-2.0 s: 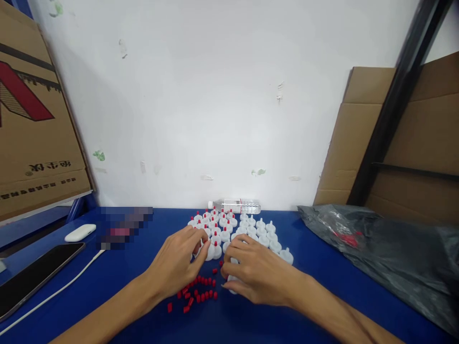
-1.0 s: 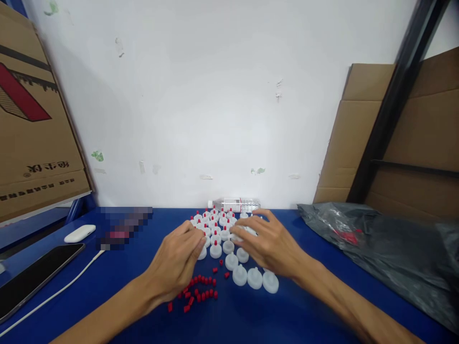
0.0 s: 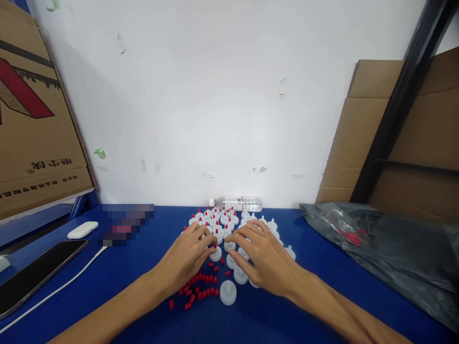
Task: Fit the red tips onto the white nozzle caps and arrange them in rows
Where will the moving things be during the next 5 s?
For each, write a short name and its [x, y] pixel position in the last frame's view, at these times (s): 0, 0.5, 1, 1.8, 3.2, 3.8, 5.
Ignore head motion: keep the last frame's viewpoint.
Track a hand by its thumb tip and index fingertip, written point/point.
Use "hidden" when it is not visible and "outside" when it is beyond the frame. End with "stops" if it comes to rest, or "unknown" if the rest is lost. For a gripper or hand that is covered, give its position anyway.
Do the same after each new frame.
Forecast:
white nozzle cap: [216, 253] [228, 265] [252, 228] [256, 258] hidden [257, 261] [257, 261]
white nozzle cap: hidden hidden hidden [201, 249] [232, 258] [250, 271] [248, 293]
left hand: [213, 246]/[217, 246] [217, 257]/[217, 266] [211, 249]/[206, 263] [204, 241]/[200, 246] [218, 248]/[210, 268] [213, 257]/[215, 263] [214, 243]/[222, 242]
right hand: [231, 253]/[226, 245] [223, 270]/[222, 259] [248, 229]/[240, 223] [250, 254]/[254, 255] [228, 256]/[230, 252] [240, 274]/[242, 270] [240, 257]/[238, 261]

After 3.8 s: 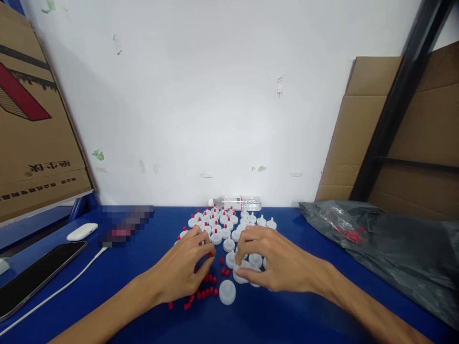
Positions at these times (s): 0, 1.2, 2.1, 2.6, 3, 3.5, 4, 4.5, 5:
white nozzle cap: [248, 270] [247, 292] stops
white nozzle cap: hidden [212, 250] [263, 229] [256, 250] [247, 258] stops
white nozzle cap: hidden hidden [205, 240] [205, 239] [206, 238] [214, 234] [233, 262] [263, 217] [254, 243]
left hand: [212, 257]/[214, 263] [213, 243]/[221, 242] [207, 233]/[197, 254] [216, 258]/[223, 261] [204, 236]/[212, 231] [209, 237]/[214, 237] [224, 258]/[221, 262] [212, 244]/[209, 253] [209, 240]/[211, 243]
right hand: [238, 273]/[240, 270] [238, 257]/[237, 261] [255, 230]/[247, 230] [246, 247]/[246, 246] [244, 255]/[246, 255] [246, 243]/[239, 235] [225, 272]/[225, 257] [260, 222]/[256, 216] [252, 240]/[253, 238]

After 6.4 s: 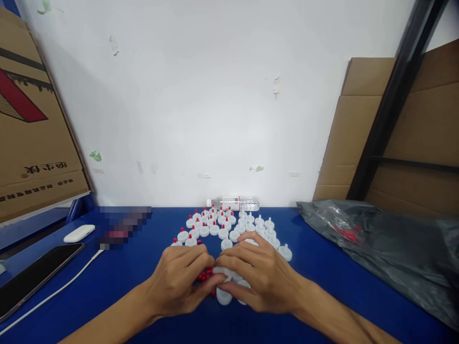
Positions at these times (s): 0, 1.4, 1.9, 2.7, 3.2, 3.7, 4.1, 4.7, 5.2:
white nozzle cap: [222, 274] [267, 240] [266, 243] [266, 243] [266, 243] hidden hidden hidden hidden
white nozzle cap: [191, 242] [191, 242] [190, 240] [229, 256] [271, 208] [259, 226] [258, 230] hidden hidden
white nozzle cap: hidden hidden hidden hidden hidden hidden hidden [185, 236] [225, 267]
left hand: [217, 270]/[210, 277] [194, 230]/[197, 226] [192, 231]/[191, 237] [220, 257]/[214, 271] [204, 235]/[204, 244] [206, 243]/[210, 243] [190, 226]/[190, 225] [196, 228]/[187, 240] [218, 260]/[208, 273]
right hand: [221, 284]/[218, 268] [264, 233]/[268, 237] [257, 226]/[260, 230] [229, 270]/[224, 257] [270, 207]/[269, 206] [259, 221]/[259, 223] [260, 220]/[257, 222] [253, 227]/[243, 221] [218, 276]/[221, 263]

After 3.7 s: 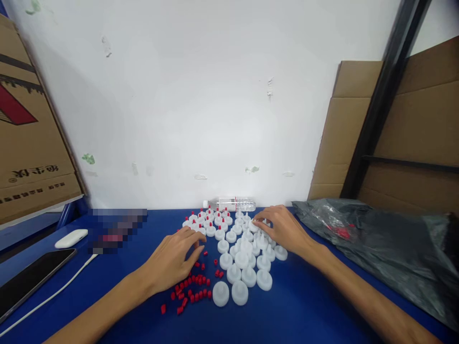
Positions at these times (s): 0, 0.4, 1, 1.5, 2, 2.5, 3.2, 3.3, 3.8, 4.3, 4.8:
white nozzle cap: hidden hidden [181, 238] [220, 268] [252, 220] [251, 231] hidden hidden hidden hidden hidden
white nozzle cap: hidden hidden hidden [180, 239] [180, 239] hidden hidden hidden [180, 238] [208, 232] [227, 248]
left hand: [202, 245]/[206, 244] [186, 228]/[186, 228] [192, 230]/[183, 242] [214, 261]/[204, 275] [185, 225]/[174, 250] [197, 238]/[200, 243] [198, 242]/[202, 242] [198, 243]/[203, 242] [180, 226]/[179, 227] [199, 237]/[203, 233] [199, 250]/[201, 261]
right hand: [255, 222]/[255, 224] [255, 221]/[253, 223] [248, 228]/[239, 222] [214, 278]/[217, 265] [249, 224]/[242, 222] [250, 226]/[252, 227] [249, 233]/[250, 233] [249, 234]/[250, 234] [251, 222]/[250, 225] [237, 244]/[231, 224] [232, 252]/[228, 243]

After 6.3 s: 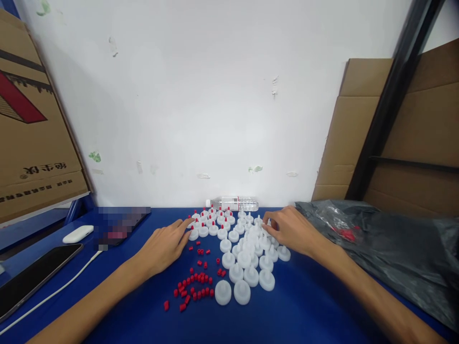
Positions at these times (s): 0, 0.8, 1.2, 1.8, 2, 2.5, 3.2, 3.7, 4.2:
white nozzle cap: [193, 234] [221, 242] [226, 255] [267, 218] [266, 220] hidden hidden hidden hidden
white nozzle cap: [204, 231] [204, 231] [204, 231] [204, 231] [204, 231] [204, 231] [195, 233] [226, 271] [266, 217]
left hand: [190, 231]/[195, 221] [210, 247]/[211, 244] [209, 253]/[204, 271] [195, 235]/[196, 241] [194, 237]/[196, 244] [192, 230]/[198, 220] [193, 230]/[193, 230] [214, 277]/[216, 278] [190, 232]/[184, 249]
right hand: [266, 223]/[266, 228] [229, 260]/[224, 230] [226, 259]/[222, 251] [264, 213]/[264, 212] [265, 213]/[263, 215] [264, 216]/[261, 218] [259, 215]/[256, 218] [218, 302]/[213, 261] [258, 219]/[254, 216]

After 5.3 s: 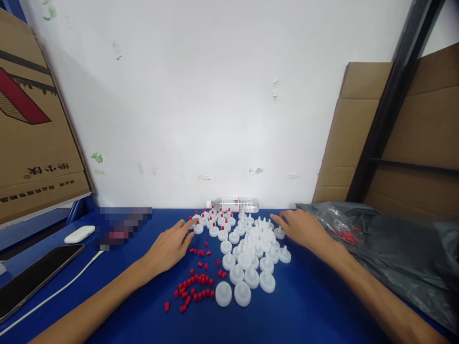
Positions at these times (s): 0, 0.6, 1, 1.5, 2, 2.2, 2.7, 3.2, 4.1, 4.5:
white nozzle cap: [198, 228] [226, 254] [230, 257] [283, 209] [280, 223] hidden hidden hidden hidden hidden
white nozzle cap: [190, 224] [190, 224] [190, 224] [190, 224] [190, 224] [190, 227] [199, 224] [229, 256] [286, 218] [285, 244]
left hand: [192, 231]/[197, 222] [216, 256]/[215, 258] [219, 251]/[210, 272] [202, 239]/[200, 244] [191, 227]/[193, 213] [188, 226]/[193, 220] [193, 228]/[196, 229] [208, 254]/[215, 262] [201, 231]/[202, 236] [202, 236]/[206, 235]
right hand: [273, 216]/[283, 226] [228, 274]/[223, 239] [234, 259]/[228, 244] [281, 210]/[277, 207] [276, 219]/[278, 223] [274, 216]/[276, 221] [256, 222]/[251, 210] [221, 262]/[223, 252] [283, 217]/[286, 219] [285, 242]/[284, 242]

